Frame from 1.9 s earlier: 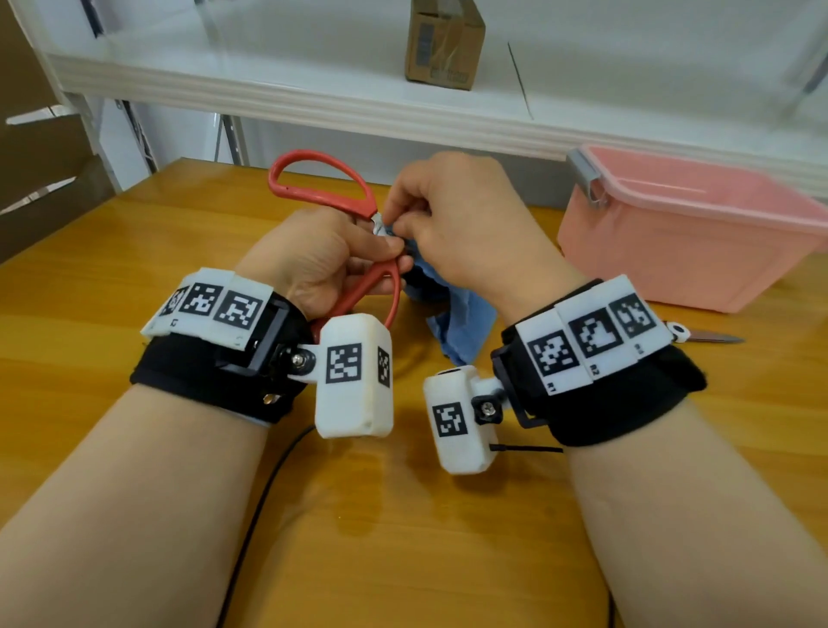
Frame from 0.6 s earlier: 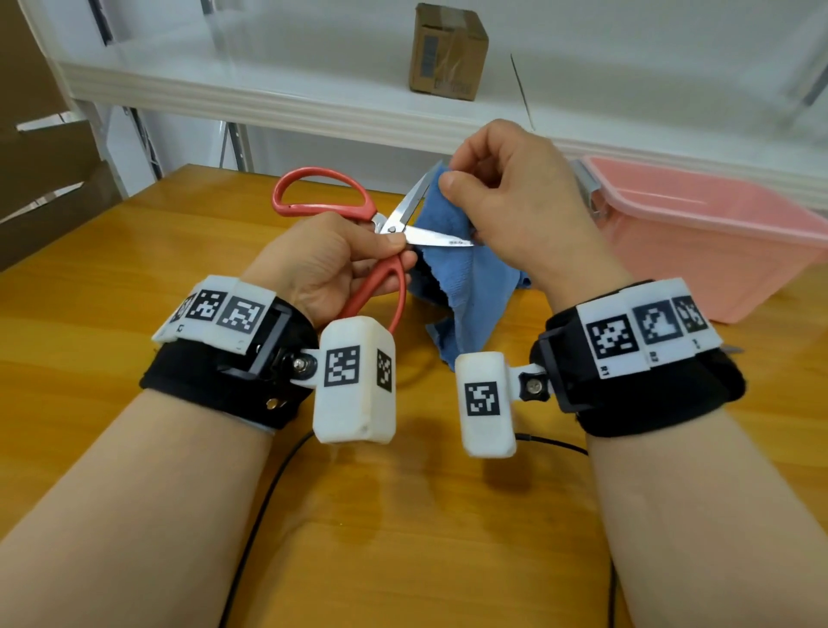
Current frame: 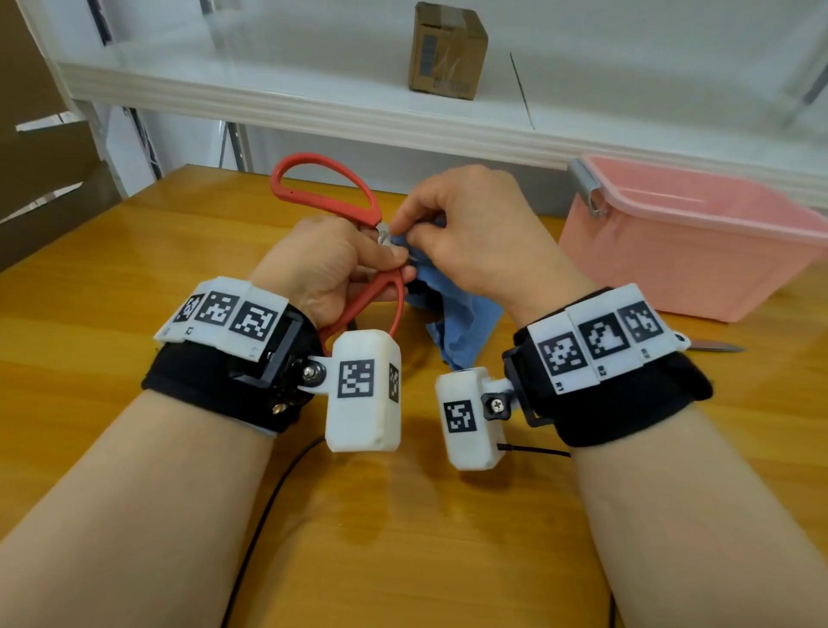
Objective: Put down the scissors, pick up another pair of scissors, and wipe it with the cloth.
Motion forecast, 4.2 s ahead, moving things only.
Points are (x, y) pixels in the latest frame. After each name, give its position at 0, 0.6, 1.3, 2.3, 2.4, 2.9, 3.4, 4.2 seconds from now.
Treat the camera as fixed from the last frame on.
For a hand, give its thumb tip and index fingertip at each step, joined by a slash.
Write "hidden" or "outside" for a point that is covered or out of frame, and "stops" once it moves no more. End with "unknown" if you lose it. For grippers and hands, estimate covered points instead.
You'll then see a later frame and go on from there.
red-handled scissors: (382, 233) (390, 236) (392, 236) (392, 233) (394, 235) (395, 241) (395, 243) (387, 232)
blue cloth: (458, 306) (462, 305) (464, 299) (476, 272) (473, 280) (458, 305) (457, 309) (471, 269)
right hand: (417, 224)/(389, 225) (431, 210)/(406, 206) (434, 205)/(411, 204) (466, 176)/(452, 160) (447, 187)/(431, 176) (431, 197)/(419, 203) (424, 204)/(411, 212) (469, 158)/(462, 154)

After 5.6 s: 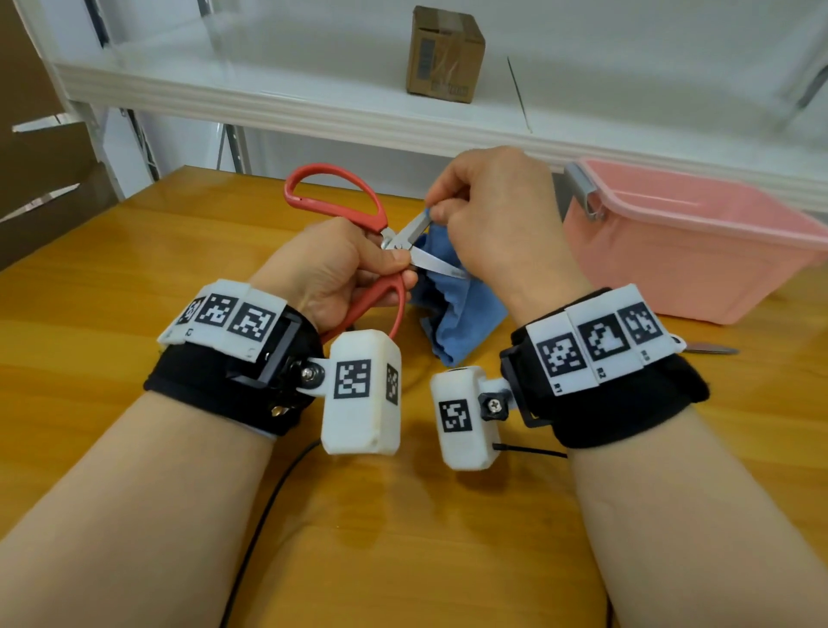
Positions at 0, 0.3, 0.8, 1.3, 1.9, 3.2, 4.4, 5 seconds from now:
red-handled scissors: (392, 241) (390, 242) (394, 237) (387, 232) (392, 240) (395, 247) (379, 230) (389, 241)
blue cloth: (457, 299) (456, 300) (465, 288) (466, 273) (457, 302) (467, 289) (462, 273) (444, 309)
left hand: (405, 262)/(400, 248) (401, 260)/(396, 240) (409, 256)/(414, 251) (407, 236)/(411, 246) (415, 256)/(411, 255) (416, 267)/(406, 262) (402, 240)/(400, 236) (418, 264)/(415, 253)
right hand: (438, 201)/(424, 201) (434, 205)/(418, 205) (448, 193)/(439, 189) (452, 176)/(450, 167) (443, 193)/(428, 194) (472, 183)/(454, 185) (458, 185)/(427, 186) (416, 226)/(395, 228)

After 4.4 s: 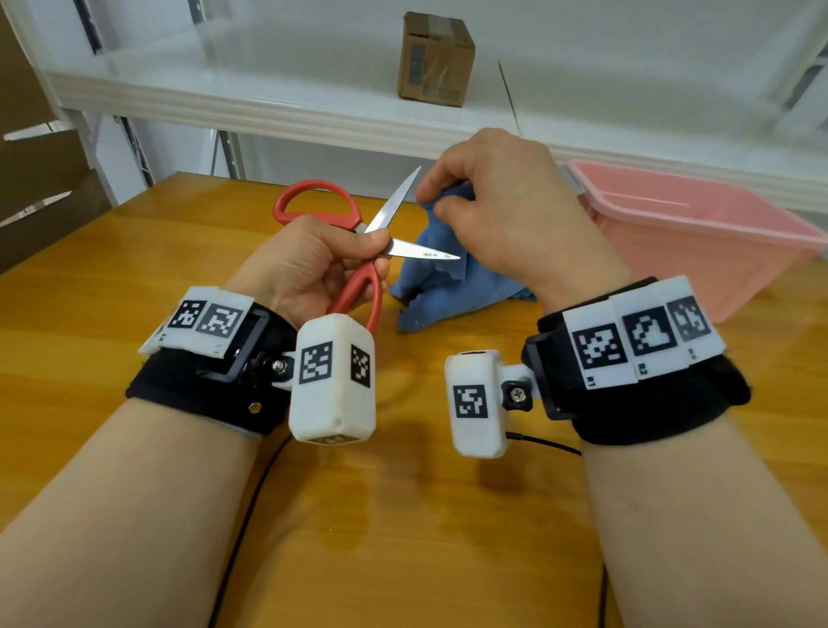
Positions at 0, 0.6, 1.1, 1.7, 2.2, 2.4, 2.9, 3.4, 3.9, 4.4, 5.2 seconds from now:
red-handled scissors: (370, 234) (380, 246) (387, 252) (385, 246) (369, 238) (371, 239) (371, 238) (391, 253) (393, 252) (393, 254) (385, 250)
blue cloth: (453, 276) (436, 312) (449, 303) (469, 278) (475, 280) (471, 273) (450, 306) (458, 310) (467, 306) (470, 297) (456, 318)
left hand: (393, 244)/(391, 240) (409, 268)/(406, 257) (411, 274)/(392, 255) (409, 264)/(400, 260) (392, 249)/(395, 251) (395, 248)/(397, 254) (390, 271)/(399, 242) (400, 284)/(404, 261) (399, 282)/(408, 256) (403, 279)/(404, 262) (395, 271)/(397, 251)
right hand: (448, 189)/(417, 190) (407, 230)/(386, 232) (434, 205)/(420, 208) (468, 177)/(469, 169) (467, 195)/(466, 200) (467, 158)/(482, 174) (390, 231)/(382, 223) (419, 219)/(402, 224) (431, 213)/(417, 213) (455, 202)/(438, 199) (417, 219)/(400, 223)

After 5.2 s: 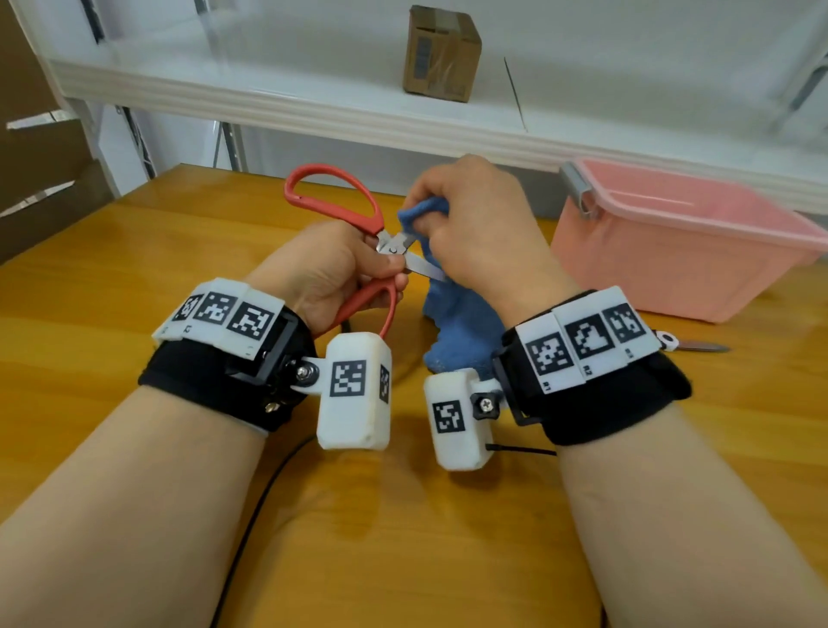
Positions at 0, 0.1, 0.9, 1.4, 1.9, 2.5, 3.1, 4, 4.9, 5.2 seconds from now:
red-handled scissors: (389, 245) (390, 246) (380, 244) (381, 247) (387, 239) (381, 253) (383, 251) (391, 256) (390, 249) (372, 233)
blue cloth: (459, 313) (463, 308) (448, 313) (455, 316) (481, 294) (452, 314) (454, 309) (470, 289) (469, 283) (475, 278)
left hand: (399, 266)/(401, 245) (403, 264)/(403, 240) (397, 263)/(401, 251) (400, 272)/(408, 258) (404, 246)/(402, 244) (339, 166)/(409, 257) (364, 196)/(395, 237) (403, 243)/(404, 254) (402, 239)/(406, 245) (385, 220)/(391, 228)
right hand: (422, 214)/(405, 217) (441, 208)/(423, 206) (404, 228)/(387, 221) (402, 252)/(384, 245) (435, 197)/(415, 196) (408, 242)/(389, 234) (418, 223)/(400, 227) (455, 205)/(428, 208) (473, 182)/(455, 174) (481, 183)/(464, 171)

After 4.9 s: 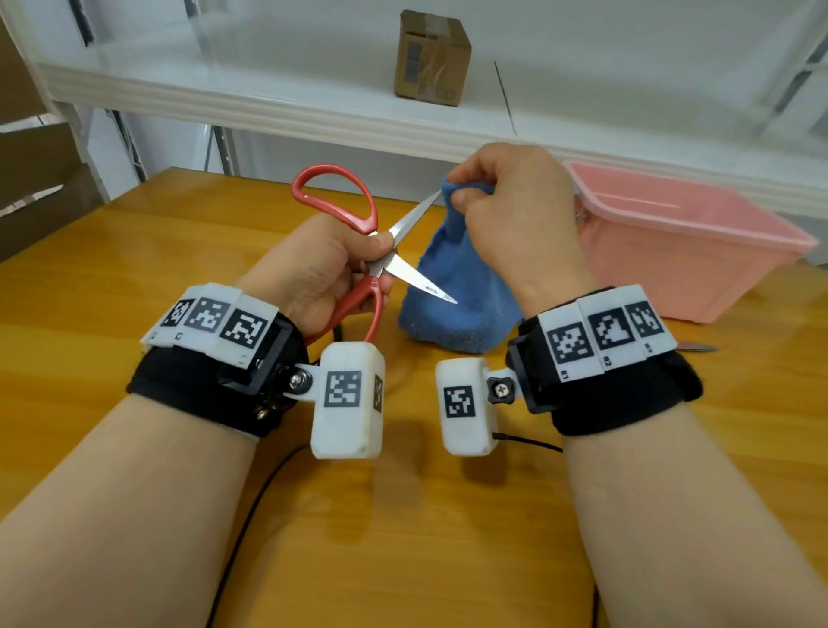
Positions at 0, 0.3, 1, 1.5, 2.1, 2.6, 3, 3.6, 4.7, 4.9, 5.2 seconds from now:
red-handled scissors: (380, 254) (362, 238) (400, 252) (416, 231) (424, 187) (416, 205) (391, 221) (334, 207) (368, 247) stops
blue cloth: (459, 287) (465, 282) (461, 319) (478, 300) (467, 305) (468, 311) (453, 319) (462, 310) (484, 312) (485, 289) (485, 271)
left hand: (392, 244)/(396, 250) (375, 225)/(381, 234) (412, 235)/(420, 251) (385, 188)/(416, 248) (349, 179)/(379, 180) (355, 204)/(357, 192) (378, 209)/(397, 199) (317, 184)/(345, 189) (375, 260)/(381, 246) (377, 265)/(387, 248) (375, 267)/(386, 247)
right hand: (461, 187)/(443, 180) (469, 188)/(452, 178) (424, 244)/(383, 197) (457, 216)/(443, 212) (448, 206)/(441, 212) (445, 220)/(439, 229) (416, 240)/(414, 247) (435, 247)/(449, 233) (450, 267)/(463, 266) (456, 213)/(465, 212) (531, 145)/(535, 148)

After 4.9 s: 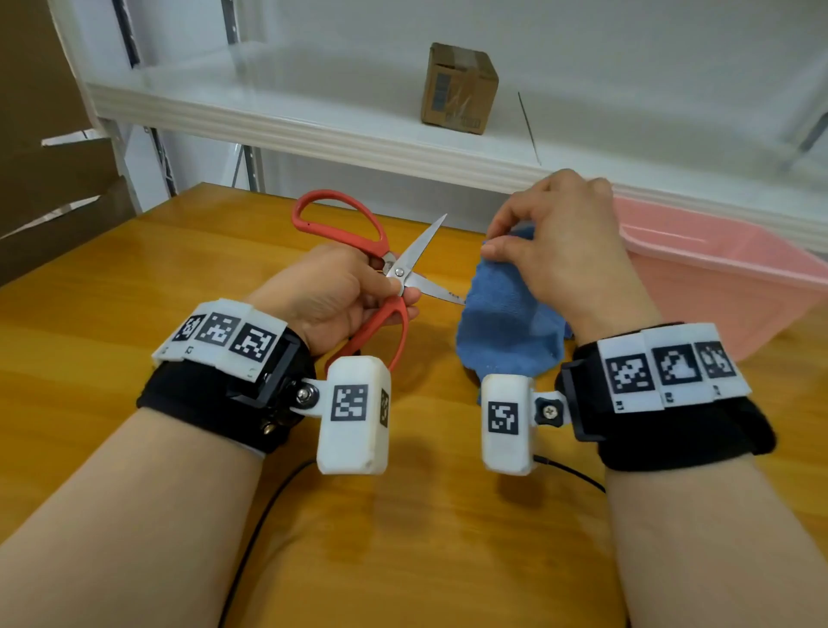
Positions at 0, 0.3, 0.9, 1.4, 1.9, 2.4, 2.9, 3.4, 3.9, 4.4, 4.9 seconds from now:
red-handled scissors: (397, 271) (397, 272) (392, 269) (395, 269) (401, 272) (401, 266) (408, 264) (413, 269) (414, 266) (394, 256) (398, 257)
blue cloth: (508, 316) (508, 298) (474, 325) (458, 327) (453, 332) (457, 332) (463, 335) (461, 333) (464, 331) (470, 321) (462, 334)
left hand: (400, 288)/(411, 270) (399, 289)/(410, 270) (395, 285)/(406, 268) (405, 286)/(418, 273) (406, 289)/(420, 275) (406, 286)/(422, 268) (411, 284)/(426, 268) (411, 288)/(424, 270) (415, 287)/(427, 272) (396, 272)/(406, 258) (404, 271)/(417, 256)
right hand: (481, 238)/(491, 239) (561, 175)/(565, 178) (434, 261)/(439, 245) (418, 254)/(411, 246) (423, 252)/(407, 253) (414, 252)/(407, 252) (425, 245)/(420, 246) (432, 238)/(425, 240) (439, 226)/(432, 229) (453, 207)/(453, 208) (421, 234)/(413, 237)

